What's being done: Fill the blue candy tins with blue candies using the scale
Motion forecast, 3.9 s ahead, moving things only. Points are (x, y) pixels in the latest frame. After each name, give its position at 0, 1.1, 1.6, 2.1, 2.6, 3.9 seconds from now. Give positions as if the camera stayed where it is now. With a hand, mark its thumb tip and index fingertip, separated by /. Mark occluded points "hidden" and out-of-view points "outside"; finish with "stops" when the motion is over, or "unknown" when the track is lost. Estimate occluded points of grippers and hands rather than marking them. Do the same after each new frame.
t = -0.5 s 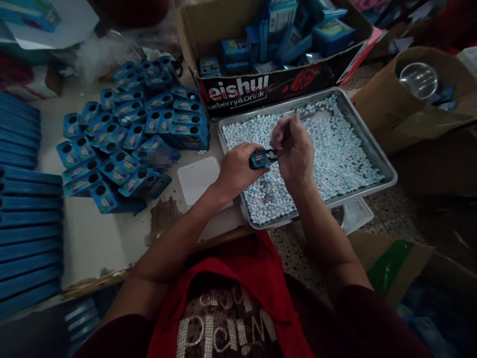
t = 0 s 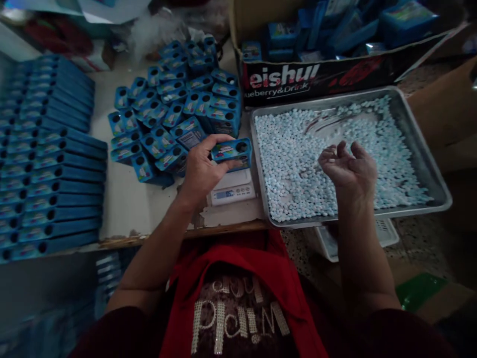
blue candy tin: (232, 153) (217, 159) (217, 159) (217, 159) (217, 159) outside
handful of blue candies: (331, 156) (298, 158) (289, 148) (276, 136) (259, 120) hidden
left hand: (239, 161)/(235, 143) (209, 178)/(187, 154) (224, 177)/(204, 154) (206, 180)/(194, 160) (190, 176)/(183, 162) (34, 102)/outside
right hand: (347, 137)/(329, 147) (296, 155)/(299, 159) (259, 164)/(269, 162) (223, 147)/(216, 144) (245, 108)/(245, 107) (187, 160)/(188, 155)

